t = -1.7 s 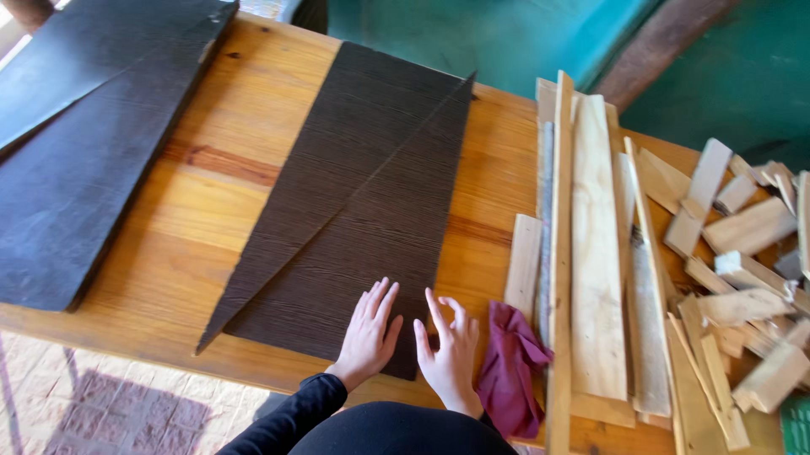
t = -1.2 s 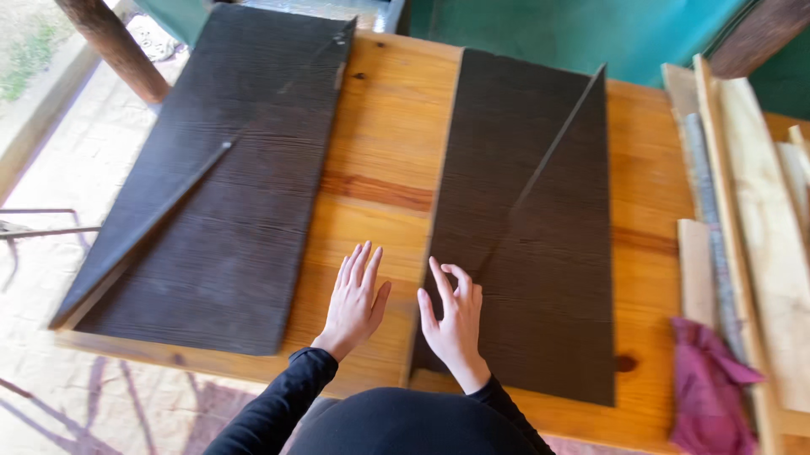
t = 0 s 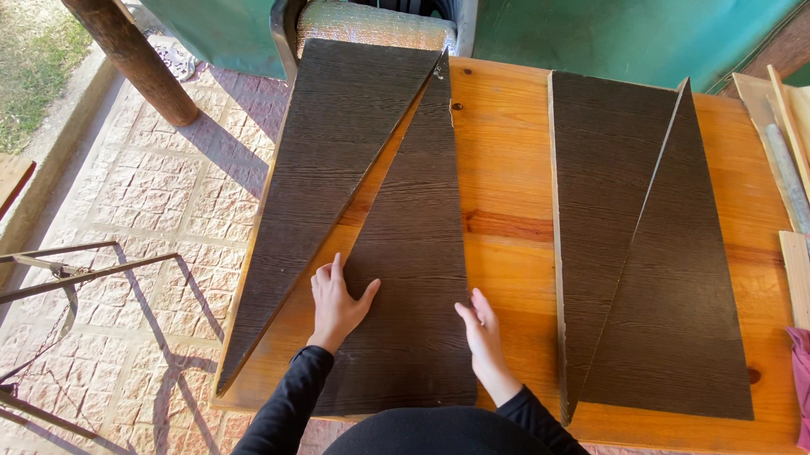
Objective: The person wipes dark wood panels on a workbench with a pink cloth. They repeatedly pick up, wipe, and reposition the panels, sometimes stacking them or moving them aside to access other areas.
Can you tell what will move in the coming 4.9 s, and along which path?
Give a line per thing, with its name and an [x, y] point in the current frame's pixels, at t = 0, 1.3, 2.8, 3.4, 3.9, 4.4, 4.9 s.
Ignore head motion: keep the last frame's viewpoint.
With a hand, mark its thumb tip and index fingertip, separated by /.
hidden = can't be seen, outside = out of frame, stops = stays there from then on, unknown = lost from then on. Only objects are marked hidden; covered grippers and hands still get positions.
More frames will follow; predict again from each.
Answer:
pink cloth: [802, 379] [802, 379] [802, 379] [802, 379] outside outside [685, 336]
dark triangular wood panel with chipped tip: [405, 284] [486, 279] [498, 280] stops
left hand: [378, 283]/[336, 254] [465, 274]/[436, 235] [516, 287]/[498, 245] [649, 351]/[647, 316] [685, 376]/[673, 337] [685, 376]/[674, 337] [623, 346]/[605, 307]
right hand: [459, 306]/[474, 290] [522, 281]/[549, 269] [591, 292]/[619, 264] [730, 343]/[746, 317] [803, 379]/outside [808, 372]/outside [687, 331]/[692, 309]

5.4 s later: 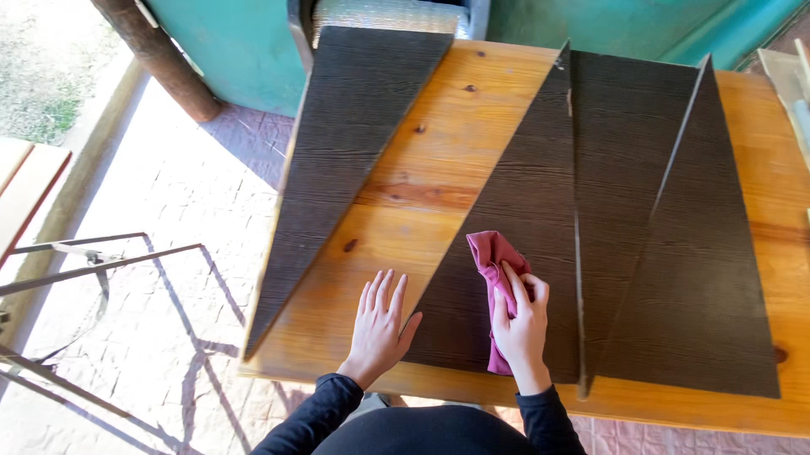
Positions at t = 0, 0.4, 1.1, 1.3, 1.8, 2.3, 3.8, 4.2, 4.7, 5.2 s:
pink cloth: [500, 293] [446, 279] [420, 84] [432, 55] [404, 59] [397, 62] [347, 51] [349, 57] [348, 72] [355, 82]
left hand: [422, 314]/[405, 277] [393, 302]/[382, 267] [393, 119]/[387, 98] [392, 109]/[390, 89] [388, 105]/[387, 86] [389, 106]/[387, 86] [390, 108]/[383, 90] [388, 112]/[386, 99] [373, 125]/[369, 106] [368, 131]/[366, 113]
right hand: [498, 288]/[505, 266] [449, 277]/[451, 252] [418, 79]/[423, 56] [424, 46]/[435, 31] [393, 59]/[398, 43] [386, 63]/[389, 50] [340, 62]/[335, 49] [342, 70]/[336, 57] [345, 90]/[332, 73] [349, 97]/[337, 79]

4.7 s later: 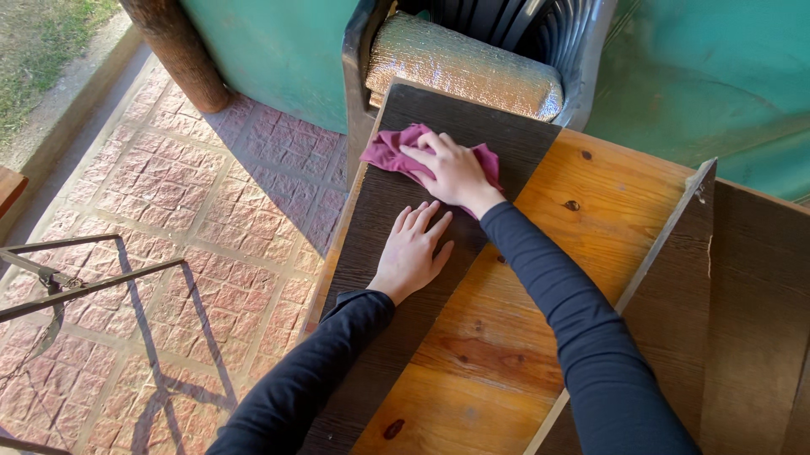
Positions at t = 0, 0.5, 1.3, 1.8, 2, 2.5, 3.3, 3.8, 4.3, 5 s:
pink cloth: [428, 159] [434, 173] [452, 157] [437, 188] [434, 203] [435, 203] [396, 261] [386, 282] [380, 300] [368, 345]
left hand: [451, 243]/[450, 215] [444, 252]/[443, 225] [442, 259]/[443, 229] [427, 287]/[429, 247] [427, 299]/[431, 256] [418, 324]/[422, 279] [407, 377]/[411, 327] [398, 439]/[394, 368] outside/[380, 400] outside/[354, 439]
right hand: [415, 174]/[402, 150] [418, 184]/[407, 159] [434, 165]/[426, 141] [419, 200]/[411, 179] [419, 213]/[410, 190] [416, 210]/[409, 187] [382, 275]/[369, 252] [374, 300]/[354, 278] [368, 315]/[349, 293] [356, 359]/[334, 338]

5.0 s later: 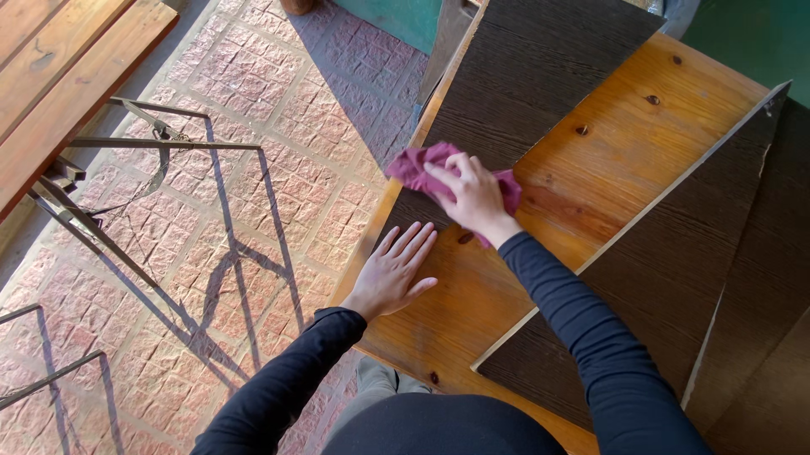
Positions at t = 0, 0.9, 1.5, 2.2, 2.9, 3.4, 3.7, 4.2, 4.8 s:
pink cloth: [451, 181] [425, 222] [422, 226] [514, 252] [744, 385] [730, 382] outside outside outside
left hand: [439, 282]/[437, 235] [411, 321]/[403, 268] [393, 341]/[381, 287] [414, 327]/[386, 274] [746, 377]/[733, 326] [748, 389]/[733, 340] [750, 389]/[734, 338] unknown
right hand: [437, 194]/[426, 168] [412, 242]/[398, 215] [406, 246]/[396, 220] [523, 257]/[530, 229] outside [779, 395]/[799, 371] outside outside outside

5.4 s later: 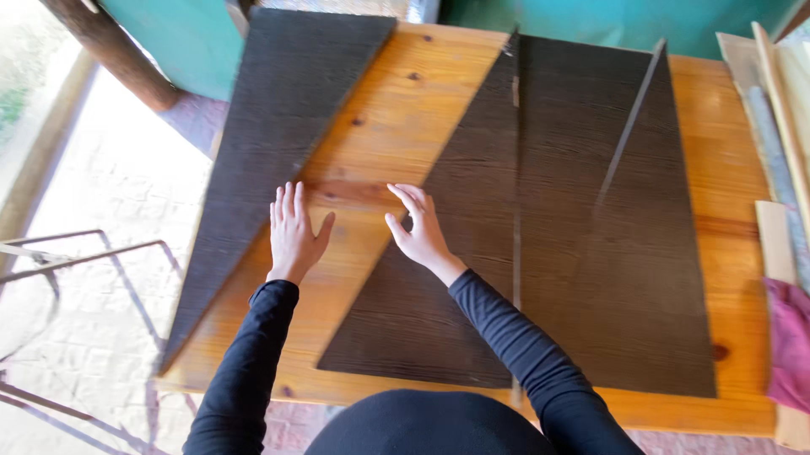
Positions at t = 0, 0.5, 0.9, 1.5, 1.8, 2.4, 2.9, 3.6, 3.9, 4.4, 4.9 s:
dark triangular wood panel: [272, 126] [283, 132] [284, 127] [354, 132] [386, 130] [402, 128] [396, 143] stops
left hand: [334, 218]/[300, 184] [259, 134]/[227, 114] [270, 143]/[235, 110] [342, 146]/[308, 108] [373, 147]/[341, 108] [385, 149]/[355, 110] [405, 284]/[399, 235] [423, 297]/[404, 255] [535, 315]/[525, 275] [559, 335]/[552, 288] [488, 161]/[542, 135]
right hand: [388, 216]/[387, 184] [320, 145]/[349, 141] [313, 145]/[346, 134] [389, 139]/[415, 137] [413, 137]/[443, 139] [440, 147]/[466, 127] [475, 266]/[494, 241] [496, 295]/[511, 265] [532, 301]/[543, 269] [523, 317]/[532, 283] [659, 178]/[610, 151]

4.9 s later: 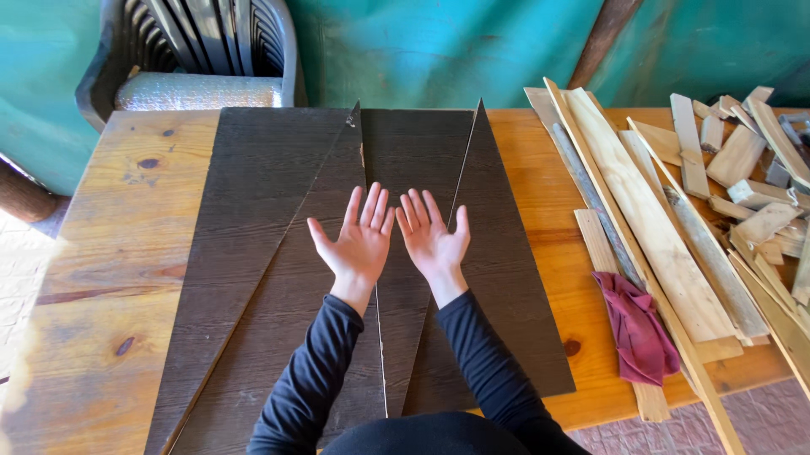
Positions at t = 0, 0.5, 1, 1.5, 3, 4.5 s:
left hand: [306, 218]/[358, 187] [300, 243]/[347, 202] [302, 246]/[350, 204] [303, 238]/[349, 202] [300, 215]/[338, 184] [405, 230]/[393, 200]
right hand: [467, 206]/[427, 190] [475, 221]/[434, 198] [470, 221]/[428, 197] [449, 216]/[421, 192] [470, 205]/[434, 183] [385, 232]/[390, 204]

